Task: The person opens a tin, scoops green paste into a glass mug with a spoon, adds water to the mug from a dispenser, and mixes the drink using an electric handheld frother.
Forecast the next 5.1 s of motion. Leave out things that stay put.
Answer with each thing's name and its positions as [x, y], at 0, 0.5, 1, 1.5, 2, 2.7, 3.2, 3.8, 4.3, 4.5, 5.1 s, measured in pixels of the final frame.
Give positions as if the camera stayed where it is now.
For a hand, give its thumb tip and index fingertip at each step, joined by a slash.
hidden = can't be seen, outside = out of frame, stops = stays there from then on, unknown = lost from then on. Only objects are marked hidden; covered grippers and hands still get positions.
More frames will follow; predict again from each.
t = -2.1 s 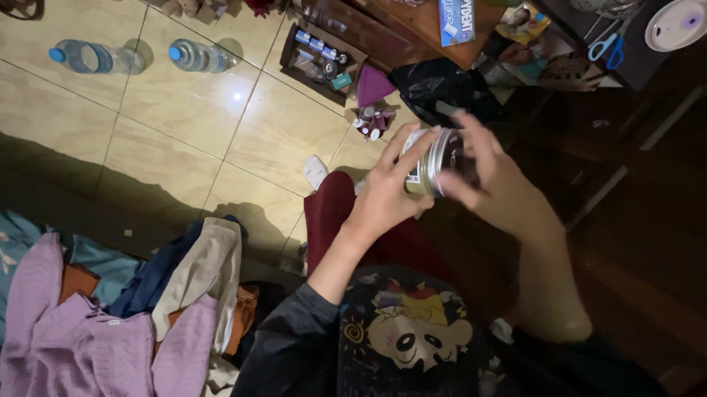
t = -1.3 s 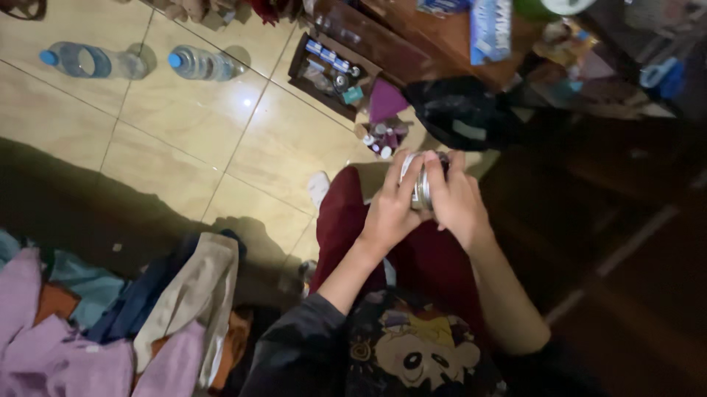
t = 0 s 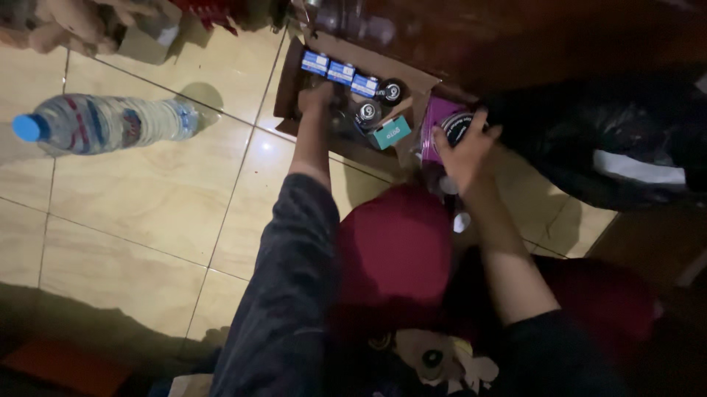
round tin with black lid: [458, 128] [459, 134] [456, 145] outside stops
left hand: [335, 84]/[328, 91] [350, 113]/[351, 91] [345, 102]/[335, 102] [348, 103]/[321, 82] [503, 157]/[480, 86] outside outside outside unknown
right hand: [436, 132]/[481, 108] [433, 136]/[480, 112] [437, 172]/[467, 120] [482, 200]/[490, 168] [480, 170]/[487, 134] outside outside outside unknown

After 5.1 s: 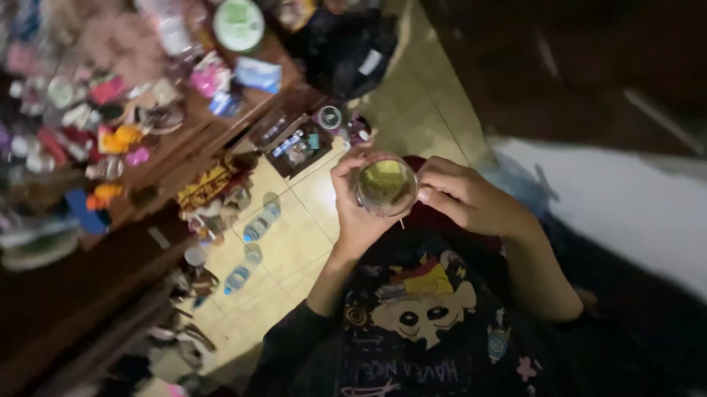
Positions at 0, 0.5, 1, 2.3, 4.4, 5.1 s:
glass mug with green contents: [386, 185] [565, 135] [556, 124] [552, 104] [553, 103] [512, 69]
left hand: [414, 203]/[363, 160] [502, 178]/[492, 127] [516, 153]/[520, 119] [558, 133]/[560, 109] [547, 129]/[542, 115] [497, 113]/[496, 76]
right hand: [422, 196]/[416, 196] [512, 177]/[507, 181] [582, 152]/[591, 146] [625, 151]/[621, 142] [599, 145]/[591, 142] [544, 155]/[573, 158]

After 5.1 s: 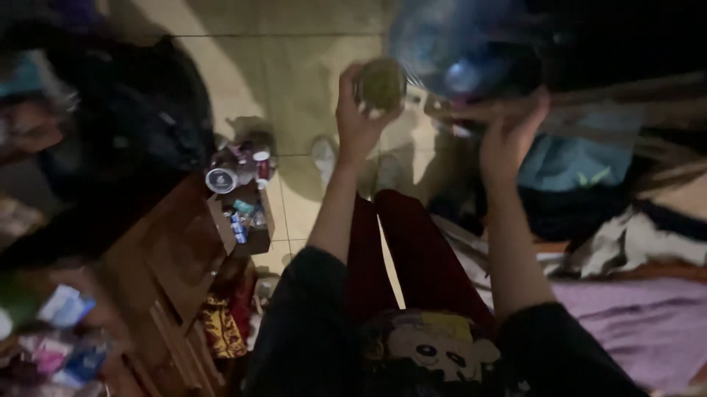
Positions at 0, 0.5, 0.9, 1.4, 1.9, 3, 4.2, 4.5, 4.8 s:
glass mug with green contents: [380, 85] [41, 339] outside outside outside hidden hidden hidden hidden
left hand: [404, 107]/[365, 61] [101, 343]/outside outside outside outside unknown
right hand: [501, 110]/[543, 92] [299, 200]/[293, 182] outside outside outside unknown

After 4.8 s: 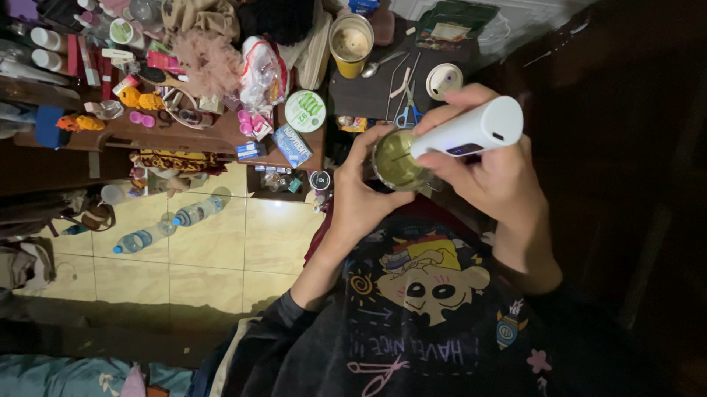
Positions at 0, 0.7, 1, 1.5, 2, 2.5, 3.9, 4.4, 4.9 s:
white electric handheld frother: [468, 130] [483, 119] [484, 115] [464, 128] [428, 101] [428, 104] [427, 120] [433, 126] [432, 118]
left hand: [415, 189]/[390, 127] [419, 193]/[390, 127] [418, 198]/[391, 128] [424, 203]/[396, 133] [423, 204]/[396, 134] [425, 198]/[392, 130] stops
right hand: [417, 157]/[451, 96] [426, 154]/[452, 91] [431, 150]/[459, 81] [430, 163]/[447, 109] [428, 141]/[439, 78] [436, 135]/[445, 81] [439, 147]/[446, 87] [438, 144]/[450, 84] [437, 138]/[445, 82]

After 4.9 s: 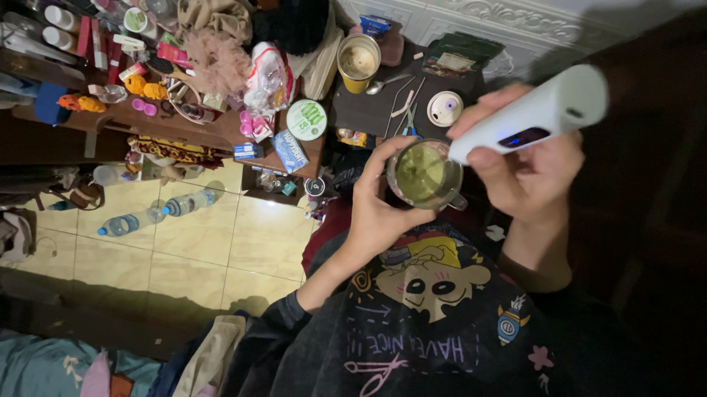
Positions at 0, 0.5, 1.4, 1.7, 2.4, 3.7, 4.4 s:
white electric handheld frother: [528, 116] [517, 128] [517, 131] [521, 131] [529, 124] [527, 148] [528, 139]
right hand: [470, 151]/[483, 99] [469, 167]/[483, 113] [469, 170]/[479, 115] [475, 167]/[485, 114] [485, 170]/[486, 115] [477, 183]/[482, 134] [477, 173]/[489, 123]

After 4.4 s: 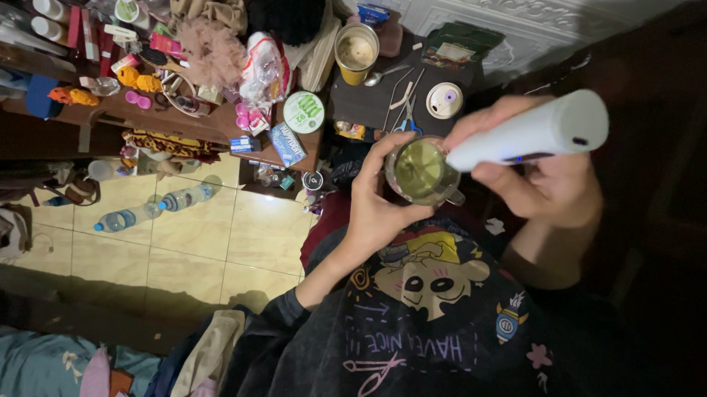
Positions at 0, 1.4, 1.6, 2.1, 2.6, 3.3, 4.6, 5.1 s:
right hand: [476, 168]/[487, 117] [478, 159]/[493, 110] [479, 169]/[486, 118] [474, 166]/[485, 118] [467, 165]/[477, 115] [475, 162]/[483, 112] [476, 160]/[509, 107] [469, 159]/[502, 103]

